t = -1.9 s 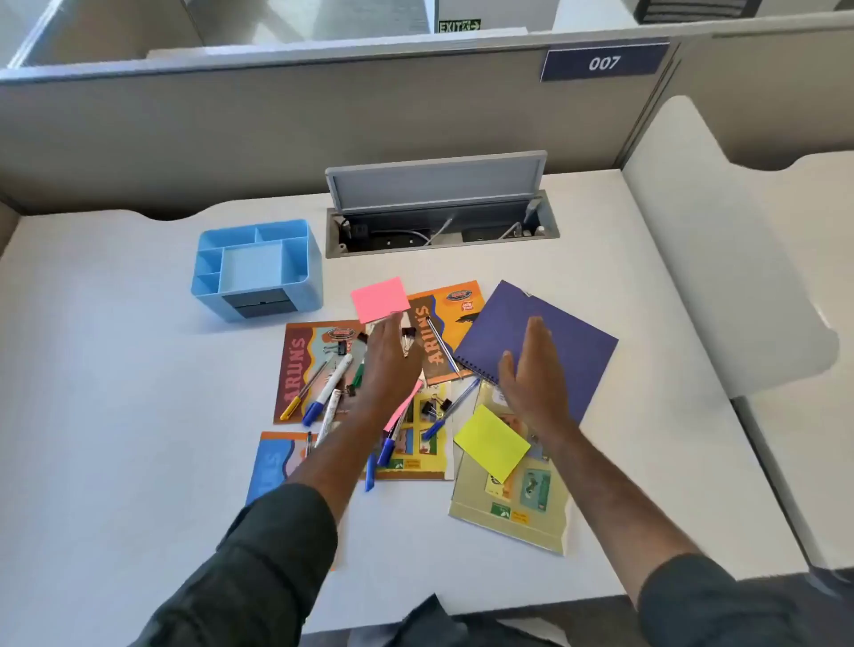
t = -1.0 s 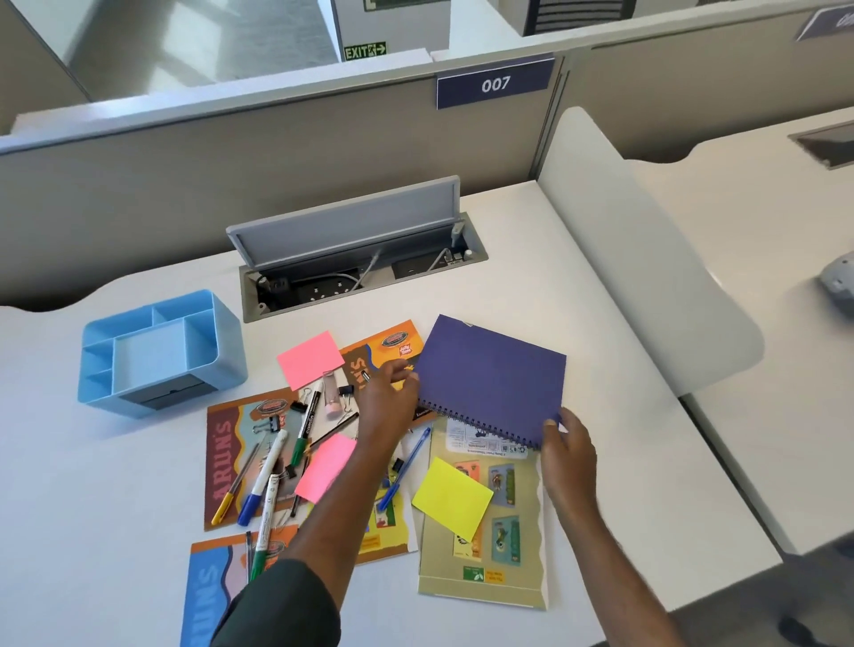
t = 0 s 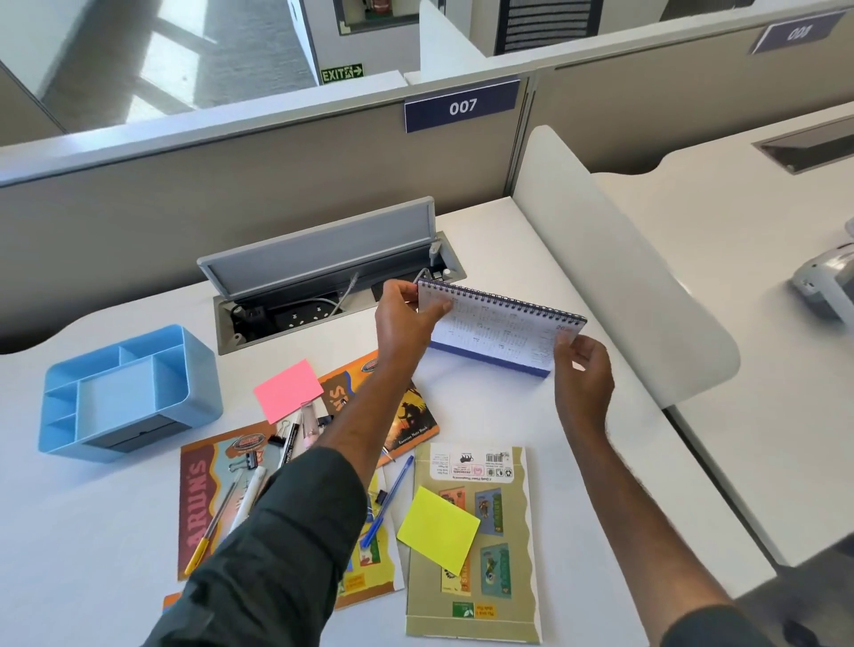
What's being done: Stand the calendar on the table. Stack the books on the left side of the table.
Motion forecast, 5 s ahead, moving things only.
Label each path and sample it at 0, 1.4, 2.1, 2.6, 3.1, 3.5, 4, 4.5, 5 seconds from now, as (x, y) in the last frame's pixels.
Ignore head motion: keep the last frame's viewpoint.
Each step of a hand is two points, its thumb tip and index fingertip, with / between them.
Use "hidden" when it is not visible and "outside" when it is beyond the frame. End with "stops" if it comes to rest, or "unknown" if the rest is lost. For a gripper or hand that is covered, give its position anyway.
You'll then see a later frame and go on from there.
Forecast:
spiral desk calendar: (496, 327) (500, 305) (504, 292) stops
left hand: (451, 305)/(421, 295) (442, 334)/(426, 297) (463, 386)/(427, 337) (456, 473)/(415, 418) (458, 567)/(408, 503) (436, 603)/(403, 574) (442, 597)/(424, 588) (440, 615)/(414, 598) (427, 602)/(442, 592)
right hand: (558, 339)/(563, 344) (541, 355)/(556, 326) (502, 397)/(556, 367) (482, 470)/(534, 434) (490, 542)/(541, 494) (495, 569)/(529, 552) (493, 562)/(515, 561) (504, 559)/(523, 559) (519, 554)/(538, 543)

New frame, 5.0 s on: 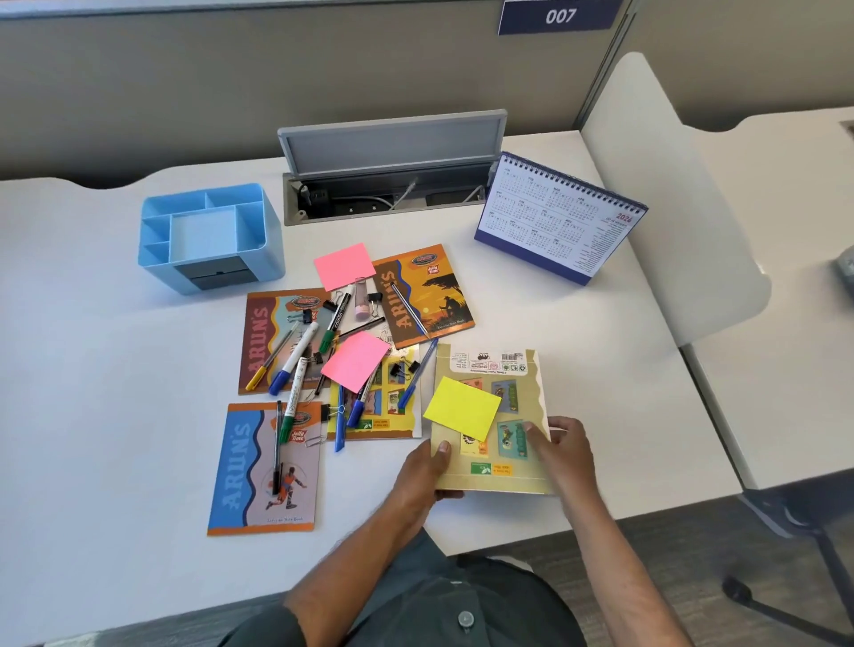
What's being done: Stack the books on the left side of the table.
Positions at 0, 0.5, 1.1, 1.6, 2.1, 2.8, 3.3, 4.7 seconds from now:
olive green notebook: (490, 420) (515, 397) (460, 388) (160, 452) outside outside stops
blue notebook with basketball player: (264, 467) (264, 467) (264, 467) (264, 467) (264, 467) (264, 467) (264, 467) (182, 464)
black pen: (278, 450) (278, 450) (278, 450) (278, 450) (278, 450) (271, 465) (252, 445) (211, 444)
green-capped white marker: (292, 400) (292, 400) (292, 400) (292, 400) (292, 400) (292, 400) (276, 406) (115, 428)
left hand: (446, 444)/(457, 442) (459, 457)/(457, 454) (409, 415)/(413, 409) (183, 461)/(171, 439) (28, 473)/(17, 449) (25, 477)/(11, 475) (210, 485)/(189, 482) (125, 482)/(125, 467)
right hand: (529, 425)/(546, 421) (554, 404)/(557, 388) (513, 395)/(519, 375) (289, 448)/(281, 417) (146, 508)/(143, 467) (276, 498)/(276, 469) (280, 479)/(265, 451) (244, 472)/(253, 462)

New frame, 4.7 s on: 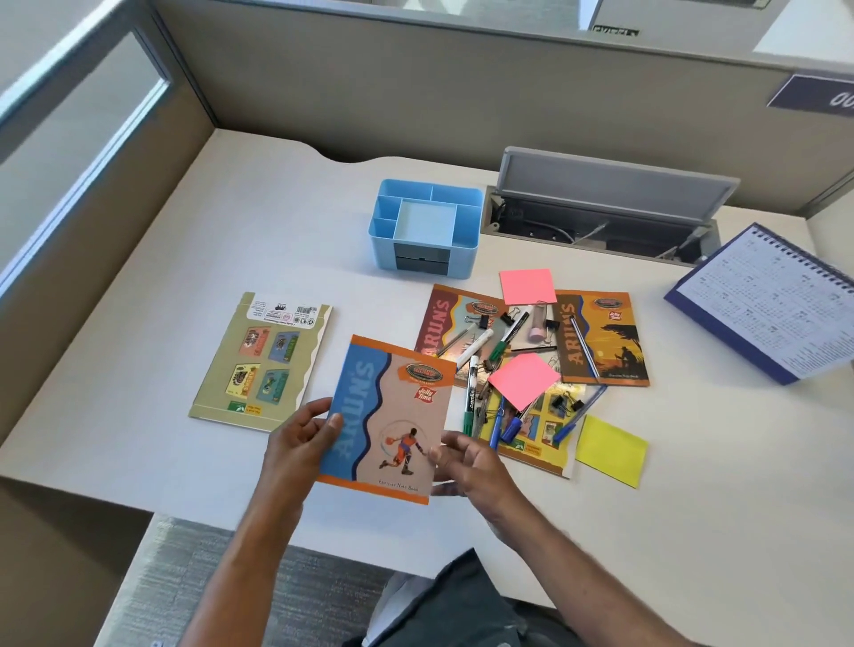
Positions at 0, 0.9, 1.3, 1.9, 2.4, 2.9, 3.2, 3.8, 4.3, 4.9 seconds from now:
blue notebook with basketball player: (386, 420) (266, 346) stops
maroon notebook with ship: (460, 331) (460, 331) (460, 331) (460, 331) (450, 334) (451, 326) (461, 313) (448, 296) (399, 340) (270, 340)
blue-capped white marker: (471, 350) (471, 350) (471, 350) (471, 350) (471, 350) (465, 358) (462, 388) (456, 398) stops
yellow-capped pen: (451, 343) (451, 343) (451, 343) (451, 343) (451, 343) (440, 353) (434, 383) (429, 389) stops
left hand: (341, 418)/(338, 404) (222, 353)/(225, 351) (216, 351)/(209, 355) (282, 363)/(270, 355) (398, 414)/(391, 386) (406, 413)/(387, 380) (405, 415)/(388, 381) (404, 386)/(380, 352) (327, 355)/(328, 342) (219, 362)/(220, 358)
right hand: (430, 448)/(431, 441) (367, 398)/(369, 383) (426, 377)/(432, 361) (454, 320)/(471, 292) (453, 327)/(471, 294) (460, 305)/(472, 282) (473, 286)/(478, 266) (486, 260)/(475, 251) (432, 290)/(421, 272) (401, 368)/(398, 346)

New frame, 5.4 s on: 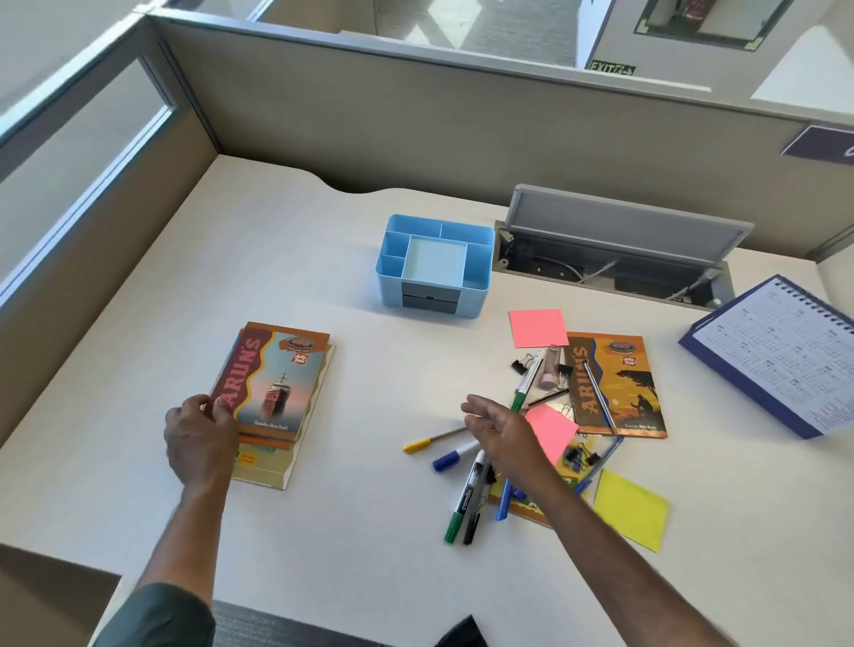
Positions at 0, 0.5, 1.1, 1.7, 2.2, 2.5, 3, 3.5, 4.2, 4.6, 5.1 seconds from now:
maroon notebook with ship: (271, 382) (290, 461) stops
orange notebook with silhouette: (615, 383) (615, 383) (616, 383) (628, 380) (650, 387) (670, 382) (608, 395) (485, 427) (284, 383) (287, 385) (295, 396)
striped pencil: (599, 396) (599, 396) (599, 396) (634, 395) (663, 400) stops
left hand: (214, 405)/(207, 407) (339, 409)/(324, 389) (375, 422)/(371, 392) (376, 420)/(372, 390) (376, 420)/(371, 390) (376, 421)/(371, 391) (392, 412)/(393, 391) (380, 409)/(391, 402) (222, 386)/(226, 377) (222, 389)/(213, 384) (321, 417)/(291, 398)
right hand: (468, 420)/(467, 397) (570, 407)/(572, 395) (616, 394)/(655, 398) (619, 392)/(658, 389) (651, 395)/(675, 389) (684, 377)/(685, 365) (629, 406)/(618, 395) (501, 442)/(493, 422) (522, 476)/(517, 458) (534, 468)/(527, 451) (601, 433)/(598, 415)

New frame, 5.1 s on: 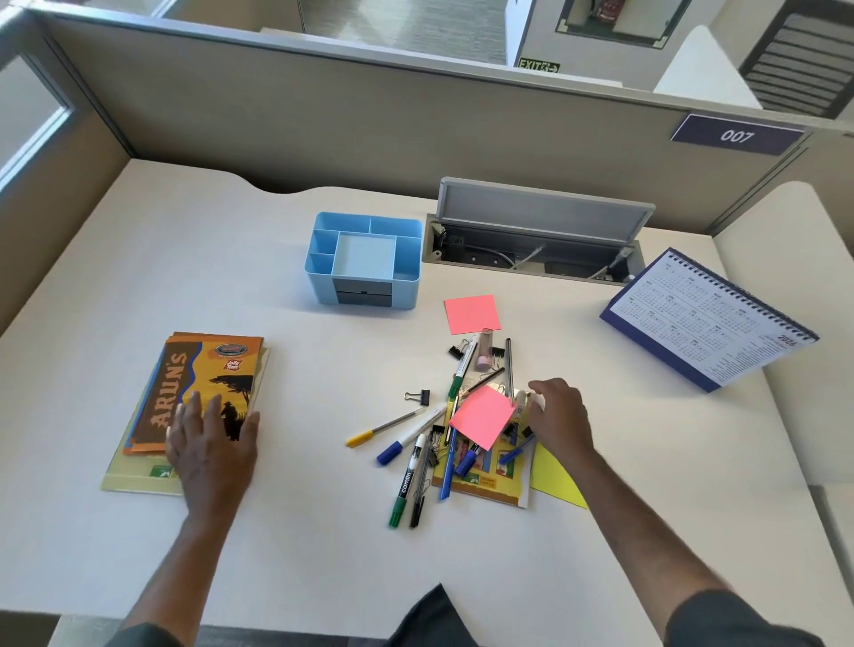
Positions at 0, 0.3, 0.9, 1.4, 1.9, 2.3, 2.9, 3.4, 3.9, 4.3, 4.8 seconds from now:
yellow notebook: (486, 451) (486, 451) (492, 446) (504, 444) (519, 426) (541, 401) (436, 427) (237, 392) (198, 389) stops
pink sticky note pad: (483, 416) (483, 416) (486, 412) (455, 404) (415, 384) stops
blue ballpoint pen: (518, 450) (518, 450) (529, 441) (542, 449) (479, 481) (462, 518) stops
left hand: (256, 421)/(223, 405) (320, 446)/(313, 419) (330, 449)/(316, 417) (329, 449)/(316, 418) (330, 449)/(317, 418) (330, 449)/(317, 418) (376, 409)/(386, 403) (181, 399)/(180, 379) (149, 400)/(140, 391) (145, 399)/(130, 397) (224, 415)/(207, 402)
right hand: (532, 406)/(530, 391) (523, 407)/(522, 403) (522, 413)/(526, 391) (534, 405)/(544, 397) (550, 389)/(560, 380) (570, 365)/(572, 346) (494, 381)/(488, 365) (452, 438)/(449, 417) (481, 458)/(481, 441) (487, 459)/(481, 445) (500, 479)/(472, 464)

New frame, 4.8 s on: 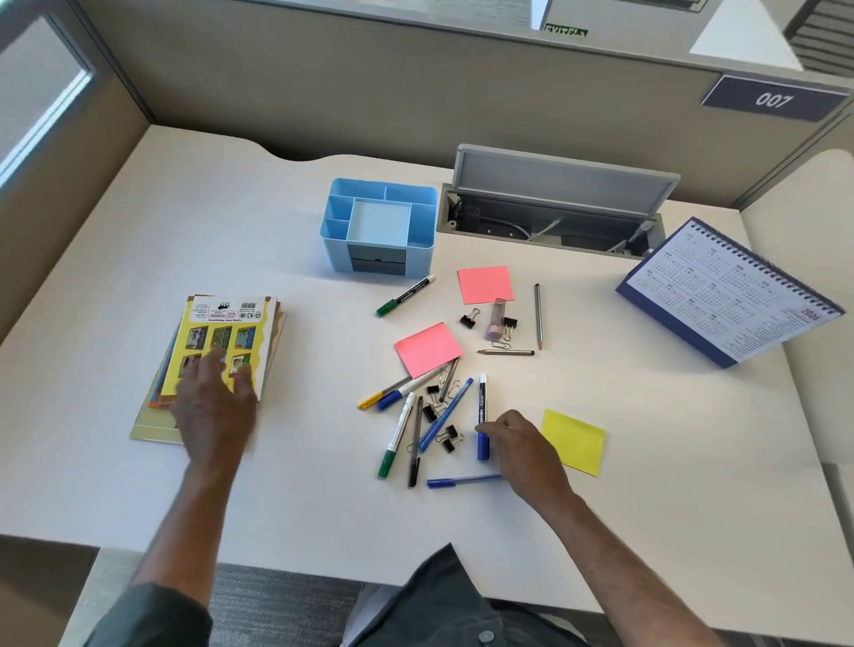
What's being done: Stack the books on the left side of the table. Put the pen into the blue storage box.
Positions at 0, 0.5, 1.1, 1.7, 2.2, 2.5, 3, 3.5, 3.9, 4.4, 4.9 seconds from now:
blue-capped marker: (482, 419) (482, 425) (428, 366) (332, 214) (337, 224) stops
green-capped marker with black label: (404, 296) (404, 296) (404, 296) (404, 296) (404, 296) (404, 296) (401, 298) (389, 300) (377, 280) (298, 211) (325, 221)
left hand: (243, 372)/(227, 360) (417, 433)/(405, 403) (407, 369)/(402, 356) (318, 210)/(311, 201) (333, 226)/(327, 222) (336, 233)/(331, 217) (340, 288)/(325, 261) (369, 299)/(357, 285) (347, 270)/(348, 261) (276, 199)/(279, 189) (314, 216)/(309, 203)
right hand: (507, 445)/(481, 429) (475, 429)/(465, 417) (445, 417)/(451, 386) (460, 464)/(464, 433) (441, 378)/(441, 351) (433, 320)/(419, 293) (427, 305)/(407, 293) (403, 309)/(396, 299) (398, 300)/(402, 274) (443, 391)/(445, 375) (428, 421)/(422, 404)

